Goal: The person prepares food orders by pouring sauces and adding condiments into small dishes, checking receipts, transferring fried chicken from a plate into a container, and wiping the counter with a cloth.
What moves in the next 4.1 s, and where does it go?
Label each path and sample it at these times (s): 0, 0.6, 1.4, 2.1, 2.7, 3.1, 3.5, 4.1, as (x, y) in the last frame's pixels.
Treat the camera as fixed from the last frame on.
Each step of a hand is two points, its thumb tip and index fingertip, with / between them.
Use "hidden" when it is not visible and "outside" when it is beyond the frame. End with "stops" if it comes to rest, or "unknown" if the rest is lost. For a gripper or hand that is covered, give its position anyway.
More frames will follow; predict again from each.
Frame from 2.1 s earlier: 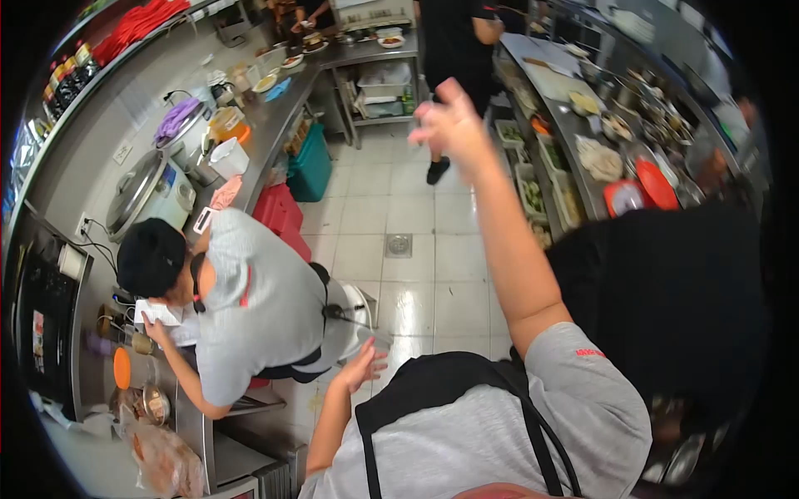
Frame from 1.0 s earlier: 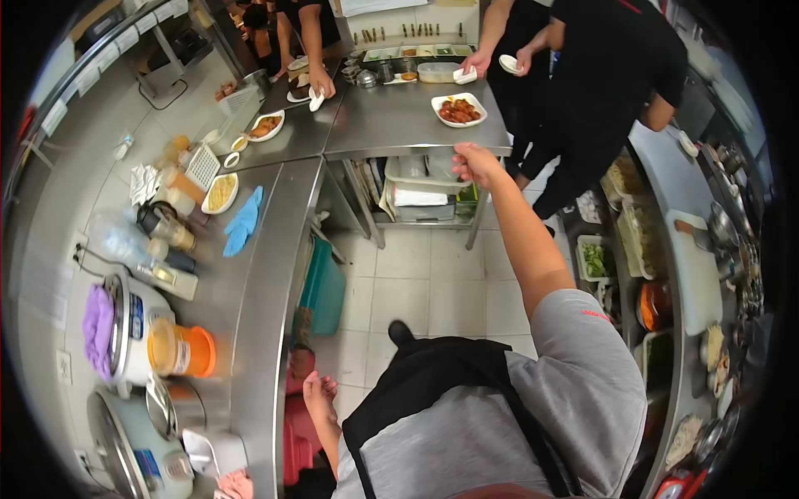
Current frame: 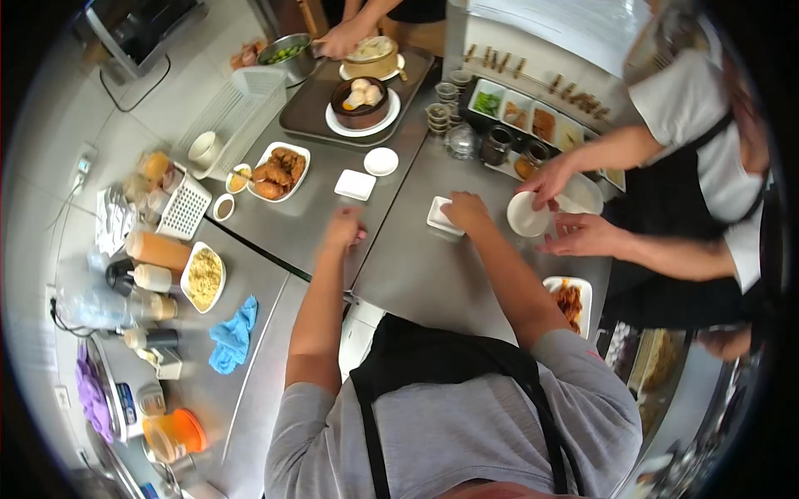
small white square dish: (444, 215) (313, 232) (258, 232) (252, 227) stops
small white square dish: (443, 218) (321, 237) (278, 232) stops
small white square dish: (355, 185) (350, 184) (323, 211) (305, 226) (307, 236) stops
squeeze bottle of dark sauce: hidden hidden (128, 191) (126, 196) (125, 188) (156, 174) (280, 206) (270, 195)
left hand: (359, 209)/(356, 213) (310, 233)/(303, 231) (254, 229)/(247, 223) (132, 180)/(122, 186) (120, 175)/(107, 183) (145, 172)/(142, 165) (256, 250)/(234, 232) (260, 247)/(237, 234)
right hand: (443, 206)/(451, 200) (351, 206)/(356, 193) (316, 230)/(313, 217) (284, 252)/(285, 230) (237, 207)/(233, 188) (177, 198)/(163, 153) (294, 215)/(266, 197) (266, 204)/(260, 198)

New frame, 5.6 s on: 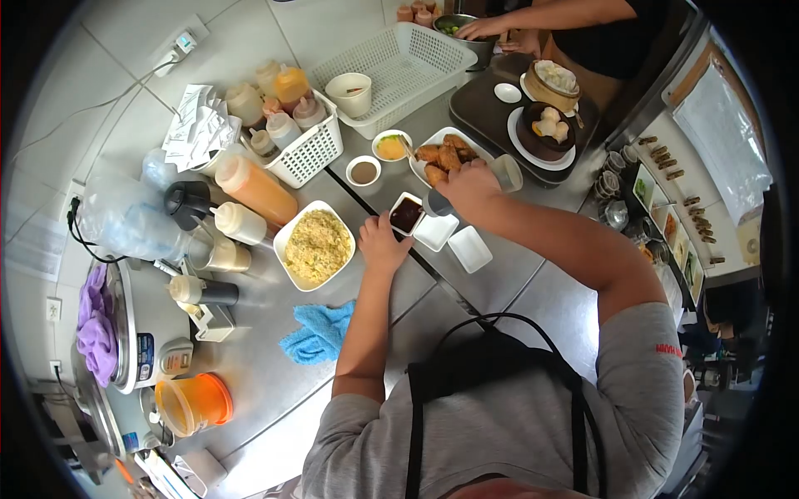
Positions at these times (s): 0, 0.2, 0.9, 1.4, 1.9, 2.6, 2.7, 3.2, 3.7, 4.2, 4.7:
squeeze bottle of dark sauce: (472, 187) (471, 186) (417, 161) (223, 90) (247, 105) hidden hidden hidden hidden hidden hidden
left hand: (409, 240)/(386, 212) (409, 239)/(386, 212) (427, 151)/(400, 129) (228, 65)/(197, 74) (255, 131)/(246, 124) (339, 193)/(325, 185) (339, 206)/(327, 198) (355, 234)/(342, 221) (423, 259)/(405, 241) (408, 228)/(383, 208) (400, 236)/(374, 220)
right hand: (462, 195)/(454, 186) (461, 194)/(454, 185) (422, 205)/(435, 145) (536, 208)/(540, 170) (667, 248)/(669, 239) (684, 245)/(683, 242) (688, 241)/(686, 238) (693, 241)/(692, 238) (697, 265)/(697, 265) (689, 290)/(690, 289) (702, 285)/(701, 286)

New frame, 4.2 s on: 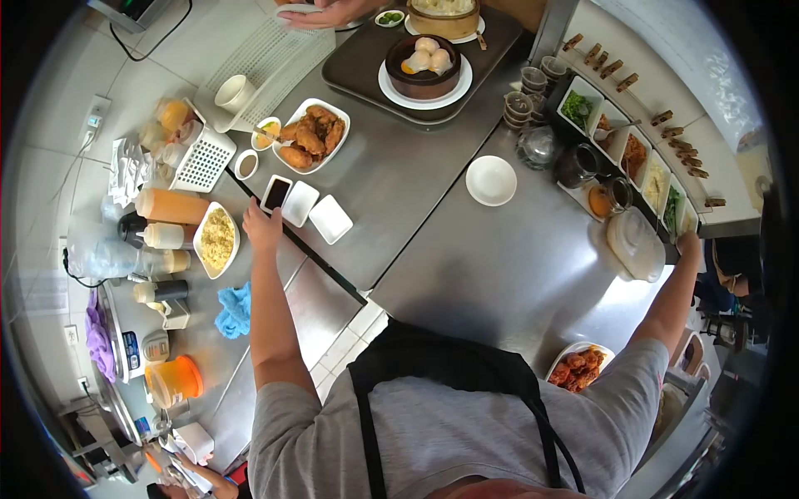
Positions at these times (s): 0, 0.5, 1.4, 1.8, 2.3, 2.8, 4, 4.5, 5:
small white square dish: (276, 195) (276, 195) (277, 194) (275, 194) (275, 197) (276, 192) (408, 144) (388, 139) (388, 139)
pinch of shredded ginger: hidden hidden hidden (265, 193) (278, 192) (277, 191) (408, 144) (388, 139) (388, 139)
left hand: (277, 210)/(252, 197) (274, 218)/(254, 208) (284, 220)/(256, 194) (281, 220)/(252, 196) (280, 221)/(251, 192) (282, 211)/(252, 187) (404, 170)/(387, 127) outside unknown
right hand: (683, 239)/(684, 238) (698, 234)/(698, 235) (581, 129)/(575, 129) (261, 183)/(266, 181) (273, 181)/(274, 182) (301, 182)/(291, 175) (435, 222)/(429, 219) stops

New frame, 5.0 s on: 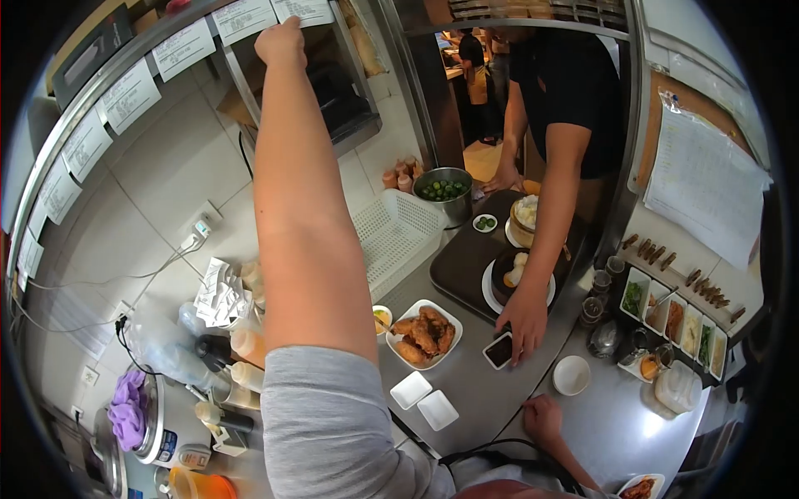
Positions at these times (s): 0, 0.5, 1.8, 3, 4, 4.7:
small white square dish: (411, 389) (411, 389) (411, 389) (628, 400) (630, 403) (633, 396)
small round white bowl: (572, 375) (572, 375) (561, 394) (635, 433) stops
paper order receipt: (303, 10) (291, 197) hidden hidden hidden hidden
left hand: (299, 21)/(291, 29) (278, 216)/(283, 198) (373, 372)/(363, 367) (621, 395)/(618, 391) (622, 426)/(624, 389) (624, 413)/(629, 384)
right hand: (531, 408)/(528, 408) (529, 408)/(528, 408) (554, 416)/(554, 413) (667, 383)/(680, 376) (708, 352)/(709, 351) (705, 398)/(708, 395)

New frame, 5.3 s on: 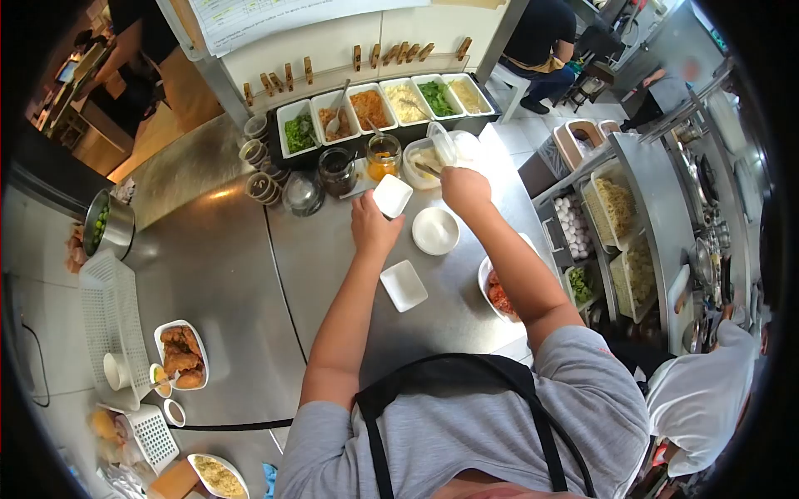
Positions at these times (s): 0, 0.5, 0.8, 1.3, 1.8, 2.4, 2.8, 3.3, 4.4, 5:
small white square dish: (392, 196) (398, 196) (400, 198) (398, 195) (399, 197) (396, 201) (343, 222) (320, 231) (303, 239) (303, 239)
small metal tongs: (431, 172) (435, 183) (424, 177) (423, 179) (423, 171) (414, 203) (369, 227) (366, 216) (414, 158) (426, 166)
left hand: (400, 217)/(372, 192) (406, 218)/(378, 192) (407, 221)/(379, 196) (408, 217)/(379, 193) (407, 219)/(379, 193) (404, 224)/(372, 195) (358, 247)/(321, 222) (331, 257)/(294, 231) (384, 301)/(344, 253) (406, 306)/(380, 259)
right hand: (450, 183)/(449, 183) (452, 197)/(455, 194) (440, 181)/(442, 178) (447, 182)/(453, 184) (437, 183)/(438, 184) (437, 213)/(444, 211) (396, 240)/(403, 235) (382, 222)/(389, 215) (432, 167)/(435, 166) (442, 159)/(443, 155)

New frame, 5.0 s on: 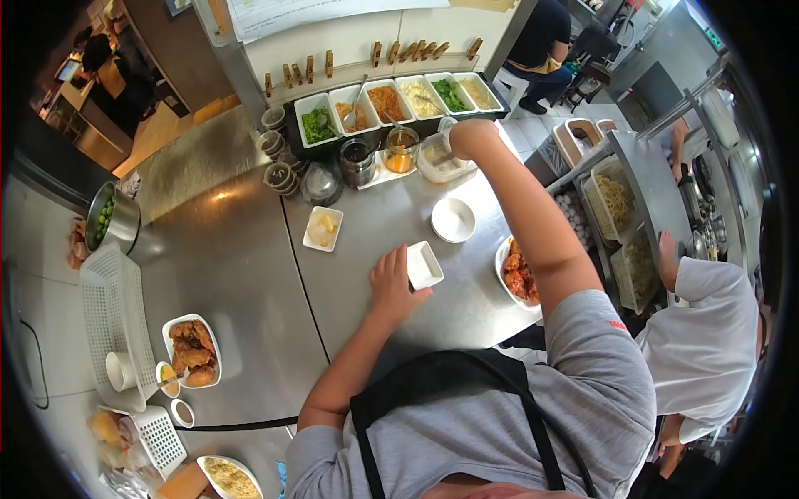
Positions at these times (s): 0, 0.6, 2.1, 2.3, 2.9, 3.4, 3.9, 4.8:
small white square dish: (422, 266) (412, 243) (410, 195) stops
small metal tongs: (444, 157) (441, 166) (434, 154) (447, 155) (445, 164) (449, 160) (421, 205) (447, 146)
left hand: (427, 292)/(402, 246) (417, 269)/(392, 224) (416, 213)/(389, 177) stops
right hand: (460, 151)/(460, 147) (451, 169)/(451, 168) (450, 169)/(447, 164) (462, 172)/(459, 167) (462, 171)/(464, 170) (470, 170)/(466, 166) (450, 214)/(443, 208) (451, 140)/(451, 140)

